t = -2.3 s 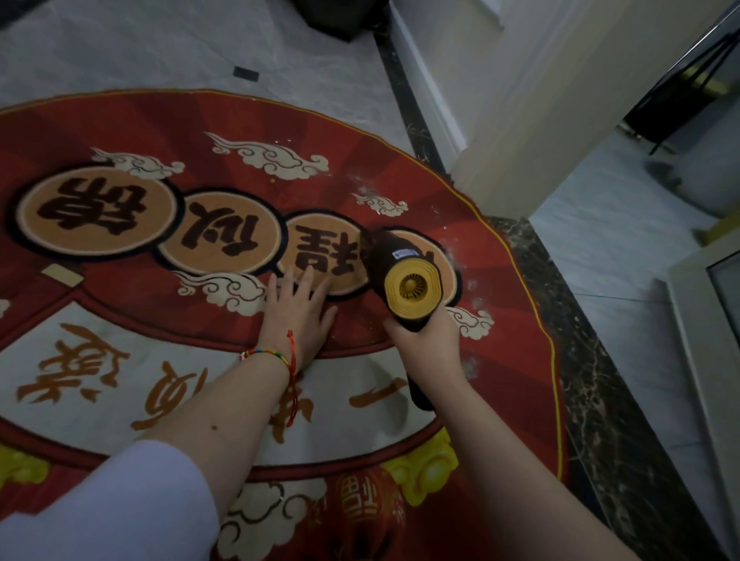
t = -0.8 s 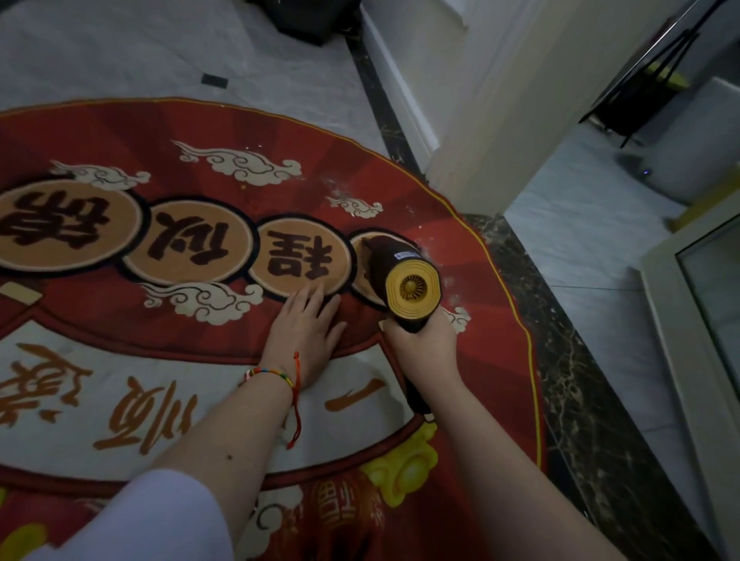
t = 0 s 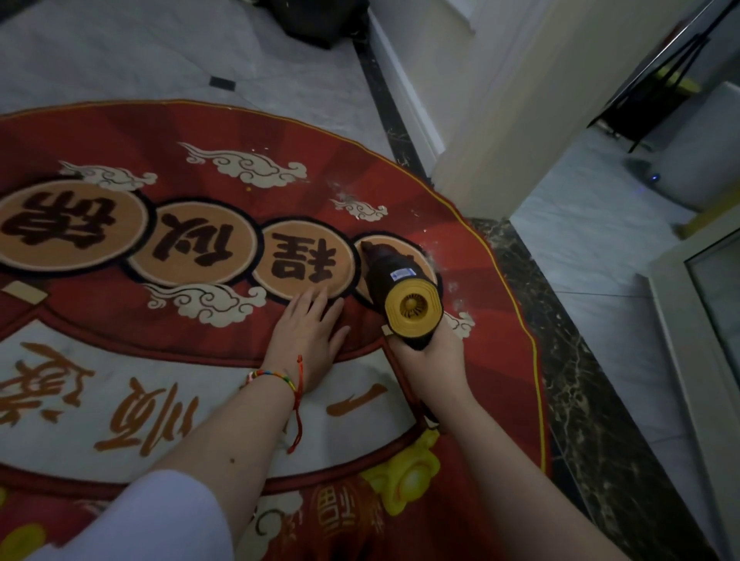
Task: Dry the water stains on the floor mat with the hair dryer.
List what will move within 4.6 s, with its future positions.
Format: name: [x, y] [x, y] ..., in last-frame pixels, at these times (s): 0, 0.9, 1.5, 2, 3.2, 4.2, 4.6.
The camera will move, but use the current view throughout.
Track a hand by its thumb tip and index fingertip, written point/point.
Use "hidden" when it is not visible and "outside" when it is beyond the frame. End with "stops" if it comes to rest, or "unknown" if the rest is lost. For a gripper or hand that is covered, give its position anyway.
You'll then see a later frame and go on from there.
black and gold hair dryer: [406, 295] [393, 252] [381, 233] [386, 228] [418, 293] [425, 358] [430, 396]
left hand: [345, 323]/[339, 294] [351, 316]/[337, 289] [345, 310]/[332, 281] [325, 272]/[308, 270] [305, 282]/[293, 283] [287, 371]/[273, 344] [303, 379]/[284, 341]
right hand: [387, 330]/[402, 309] [374, 281]/[386, 257] [366, 270]/[373, 247] [370, 259]/[378, 243] [405, 340]/[410, 329] [410, 415]/[423, 388] [412, 457]/[427, 436]

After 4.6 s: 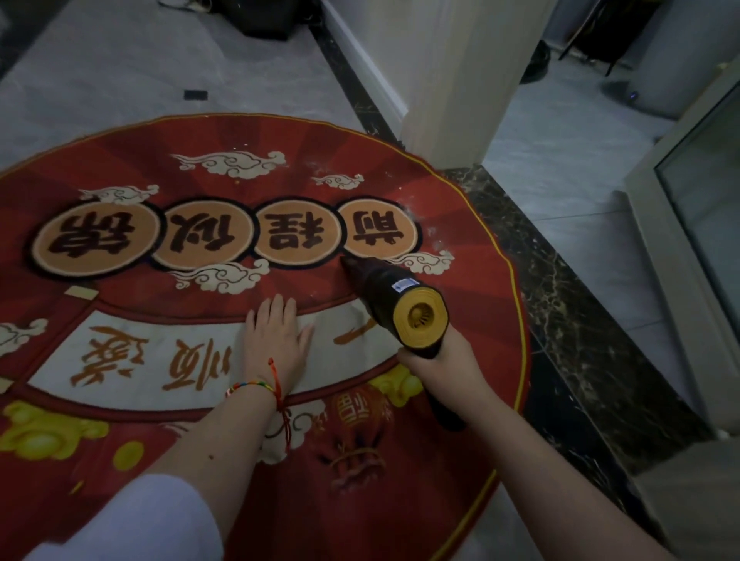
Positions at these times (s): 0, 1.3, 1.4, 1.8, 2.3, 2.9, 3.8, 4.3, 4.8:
black and gold hair dryer: [405, 304] [399, 378] [385, 358] [376, 358] [399, 351] [382, 369] [355, 387] [290, 369] [248, 365]
left hand: [310, 321]/[290, 297] [309, 339]/[288, 309] [310, 340]/[287, 310] [309, 342]/[285, 310] [312, 337]/[290, 307] [301, 336]/[274, 304] [252, 358]/[209, 327] [217, 370]/[170, 346] [195, 381]/[148, 355]
right hand: [400, 353]/[406, 333] [390, 430]/[398, 400] [380, 411]/[385, 381] [369, 409]/[377, 384] [390, 405]/[399, 375] [378, 420]/[385, 384] [358, 444]/[358, 420] [311, 421]/[304, 397] [281, 414]/[271, 394]

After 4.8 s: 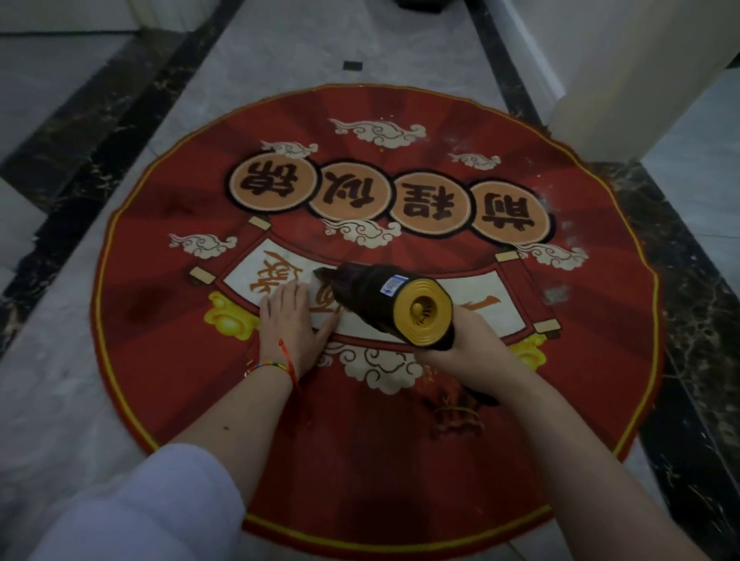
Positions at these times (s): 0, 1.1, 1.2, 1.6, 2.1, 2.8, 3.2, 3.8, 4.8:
black and gold hair dryer: [398, 302] [341, 269] [362, 288] [336, 262] [340, 264] [343, 289] [331, 297] [332, 314] [413, 320]
left hand: [334, 310]/[301, 282] [314, 305]/[281, 282] [313, 304]/[282, 284] [311, 305]/[278, 284] [309, 305]/[275, 283] [299, 308]/[270, 285] [284, 316]/[251, 301] [275, 327]/[244, 308] [331, 332]/[285, 298]
right hand: [414, 350]/[416, 329] [358, 315]/[356, 294] [379, 334]/[378, 317] [348, 307]/[348, 286] [352, 310]/[352, 288] [360, 333]/[364, 320] [354, 344]/[354, 327] [353, 359]/[352, 341] [426, 371]/[429, 349]

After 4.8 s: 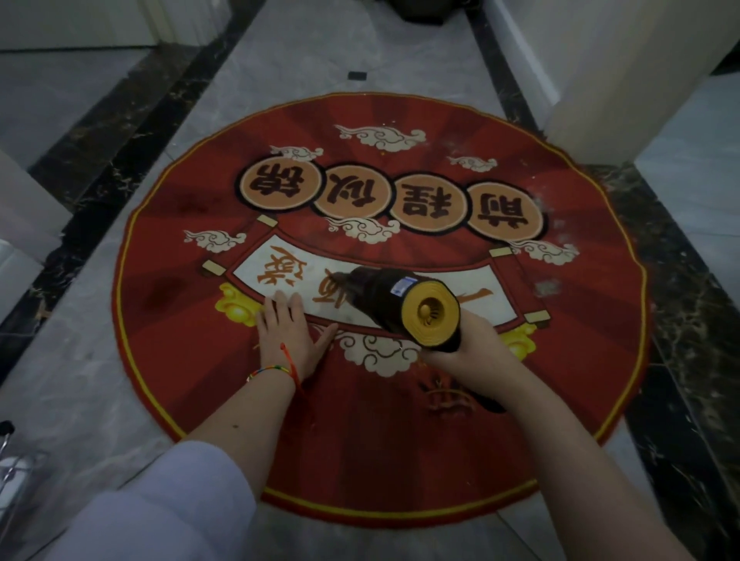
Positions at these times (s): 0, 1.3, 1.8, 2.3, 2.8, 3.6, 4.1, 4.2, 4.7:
black and gold hair dryer: [408, 303] [428, 338] [441, 355] [414, 361] [511, 344] [617, 357] [626, 363] [622, 348] [628, 325]
left hand: [334, 321]/[292, 290] [335, 331]/[295, 297] [298, 332]/[276, 305] [276, 328]/[266, 307] [354, 316]/[343, 296] [503, 327]/[496, 294] stops
right hand: [420, 350]/[422, 329] [447, 385]/[441, 354] [463, 407]/[453, 371] [432, 408]/[425, 374] [506, 392]/[519, 371] [586, 401]/[607, 386] [594, 405]/[613, 388] [592, 388]/[611, 374] [599, 362]/[615, 349]

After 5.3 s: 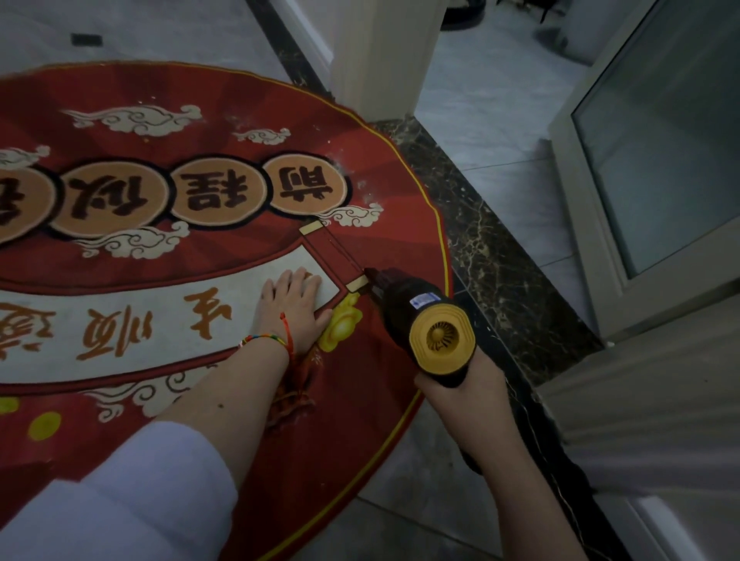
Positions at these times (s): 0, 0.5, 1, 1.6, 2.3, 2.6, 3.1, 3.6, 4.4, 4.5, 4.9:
black and gold hair dryer: [425, 320] [415, 327] [405, 305] [393, 292] [388, 261] [392, 255] [397, 217] [402, 221] [397, 209] [397, 215] [394, 201]
left hand: [331, 304]/[317, 271] [331, 305]/[317, 271] [330, 306]/[316, 270] [330, 305]/[315, 270] [336, 291]/[323, 259] [341, 277]/[327, 244] [349, 261]/[335, 230] [350, 263]/[335, 230] [361, 252]/[331, 202] stops
right hand: [414, 373]/[426, 355] [404, 381]/[414, 354] [395, 353]/[405, 329] [384, 339]/[395, 317] [372, 299]/[389, 278] [378, 289]/[393, 273] [384, 254]/[397, 238] [393, 258]/[406, 240] [390, 246]/[400, 224] [391, 254]/[400, 235] [383, 236]/[395, 219]

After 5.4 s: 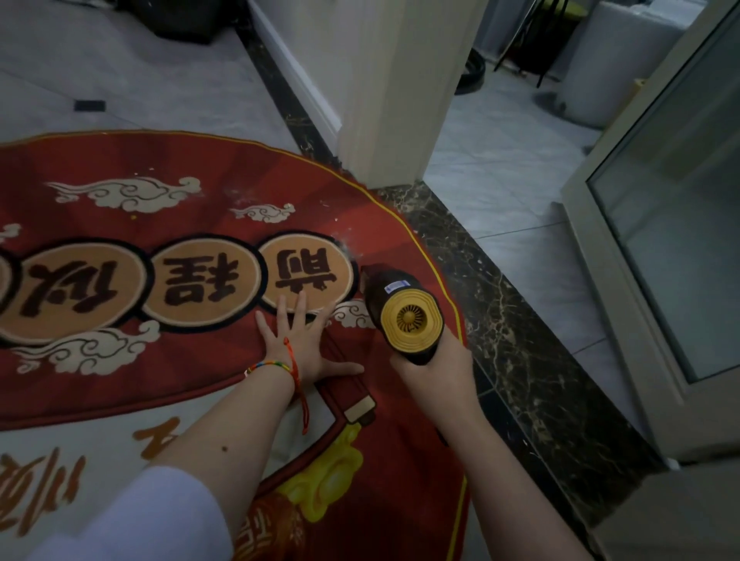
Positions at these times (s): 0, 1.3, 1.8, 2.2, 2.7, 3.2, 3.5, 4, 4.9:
black and gold hair dryer: [401, 307] [404, 367] [404, 362] [392, 361] [421, 374] [443, 398] [414, 345] [410, 334] [407, 328]
left hand: [364, 367]/[332, 298] [352, 460]/[325, 358] [354, 454]/[327, 358] [354, 444]/[325, 354] [356, 443]/[325, 352] [373, 441]/[342, 351] [373, 431]/[342, 347] [367, 410]/[332, 328] [366, 412]/[332, 328]
right hand: [389, 354]/[404, 333] [390, 422]/[404, 388] [387, 415]/[403, 386] [380, 414]/[394, 379] [401, 426]/[417, 402] [425, 456]/[439, 430] [399, 393]/[416, 363] [399, 383]/[412, 352] [395, 376]/[406, 351]

